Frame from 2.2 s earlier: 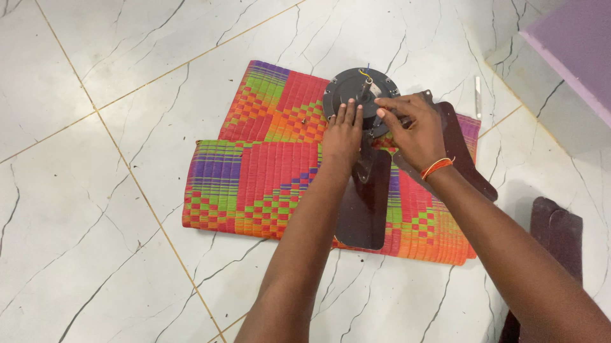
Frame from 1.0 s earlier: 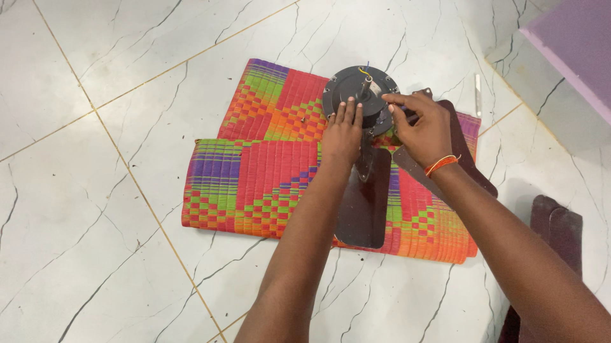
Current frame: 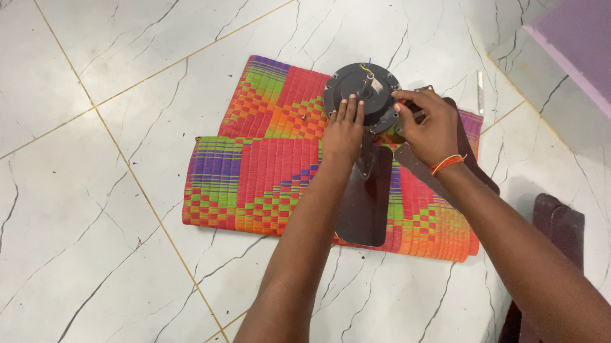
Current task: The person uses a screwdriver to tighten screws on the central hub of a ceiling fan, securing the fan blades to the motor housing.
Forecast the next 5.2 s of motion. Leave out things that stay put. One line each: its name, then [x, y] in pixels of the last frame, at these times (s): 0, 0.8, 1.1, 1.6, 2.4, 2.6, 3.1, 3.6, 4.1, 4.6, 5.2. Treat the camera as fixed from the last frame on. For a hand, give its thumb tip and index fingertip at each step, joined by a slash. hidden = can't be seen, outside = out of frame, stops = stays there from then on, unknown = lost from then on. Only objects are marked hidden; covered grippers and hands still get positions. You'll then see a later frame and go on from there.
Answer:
right hand: [395, 106]/[394, 93] [397, 112]/[389, 98] [390, 110]/[388, 101] [393, 111]/[390, 100] [396, 109]/[393, 98] [397, 112]/[390, 98] [392, 109]/[389, 98] [397, 111]/[396, 99] [392, 110]/[394, 98] [389, 112]/[392, 99] [385, 117]/[384, 106]

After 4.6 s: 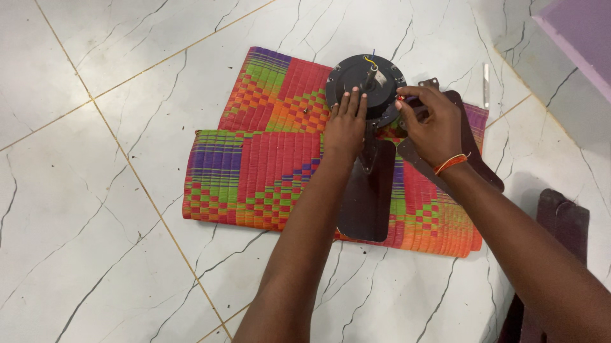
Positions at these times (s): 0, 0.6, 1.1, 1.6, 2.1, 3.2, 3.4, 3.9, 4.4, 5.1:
red-capped tester screwdriver: [391, 107] [386, 111] [387, 111] [384, 114] [384, 112] [400, 135] stops
right hand: [395, 104]/[400, 91] [391, 110]/[391, 98] [394, 106]/[391, 95] [380, 114]/[396, 113] [388, 109]/[387, 96] [391, 144]/[436, 103] [395, 148]/[425, 111] [405, 151]/[407, 133] [408, 147]/[412, 134] [409, 149]/[412, 140]

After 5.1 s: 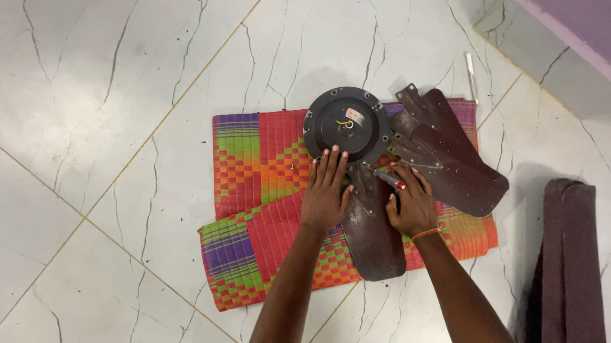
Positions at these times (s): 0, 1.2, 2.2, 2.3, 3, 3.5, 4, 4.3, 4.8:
left hand: [353, 183]/[346, 152] [340, 193]/[338, 163] [338, 205]/[336, 177] [336, 210]/[334, 183] [339, 203]/[340, 185] [337, 192]/[341, 174] [340, 185]/[342, 170] [332, 149]/[313, 134] [347, 149]/[329, 130]
right hand: [395, 195]/[396, 184] [390, 202]/[390, 180] [386, 210]/[385, 191] [384, 215]/[383, 197] [386, 211]/[385, 198] [390, 201]/[390, 189] [395, 207]/[397, 191] [389, 215]/[391, 199] [396, 203]/[394, 189]

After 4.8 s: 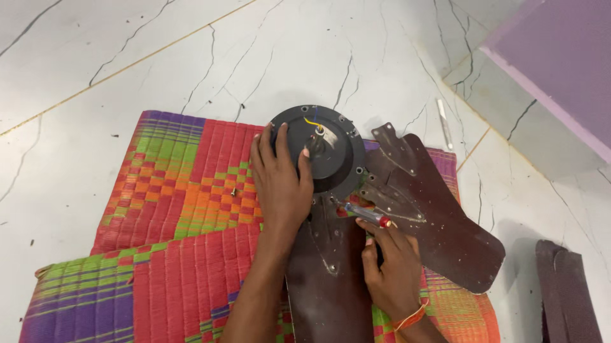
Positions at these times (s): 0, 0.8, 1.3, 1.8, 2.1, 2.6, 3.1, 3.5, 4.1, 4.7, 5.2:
red-capped tester screwdriver: [366, 213] [366, 213] [366, 213] [366, 213] [366, 213] [366, 213] [366, 213] [366, 213] [366, 213] [348, 126] [328, 112]
black ceiling fan motor with attached brown blade: [314, 153] [313, 171] [325, 126] [320, 110] [323, 117] [319, 117] [318, 113] [320, 111] [319, 98] [316, 91] [313, 92]
left hand: [305, 152]/[284, 125] [270, 172]/[253, 136] [286, 160]/[259, 114] [297, 151]/[273, 110] [290, 140]/[261, 104] [277, 153]/[257, 119] [268, 190]/[266, 150] [248, 129]/[249, 98] [322, 136]/[292, 90] [320, 133]/[295, 88] [320, 139]/[304, 93]
right hand: [371, 241]/[365, 221] [362, 168]/[362, 176] [369, 147]/[374, 138] [350, 137]/[366, 116] [353, 127]/[369, 124] [357, 126]/[367, 125] [358, 118]/[359, 118] [356, 116]/[361, 111] [356, 118]/[367, 104] [373, 104]/[368, 98] [320, 113]/[327, 99]

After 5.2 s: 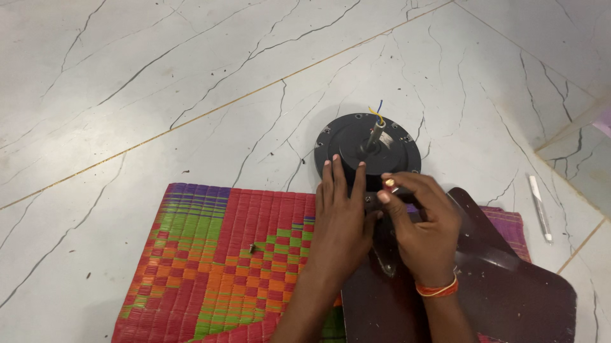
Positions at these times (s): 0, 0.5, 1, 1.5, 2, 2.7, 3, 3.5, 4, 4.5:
red-capped tester screwdriver: [388, 187] [421, 169] [404, 171] [392, 172] [390, 174] [391, 173] [389, 175] [404, 163] [400, 164] [405, 163]
left hand: [376, 212]/[358, 162] [365, 205]/[360, 165] [366, 211]/[362, 166] [368, 215]/[362, 166] [369, 215]/[362, 165] [369, 218]/[365, 167] [373, 221]/[364, 169] [374, 219]/[366, 165] [374, 220]/[362, 163] [379, 223]/[360, 165]
right hand: [381, 193]/[389, 177] [427, 161]/[433, 150] [408, 165]/[416, 147] [394, 171]/[421, 135] [392, 171]/[403, 143] [393, 176]/[396, 150] [394, 175]/[392, 150] [389, 173]/[416, 133] [386, 175]/[416, 136] [393, 175]/[424, 133]

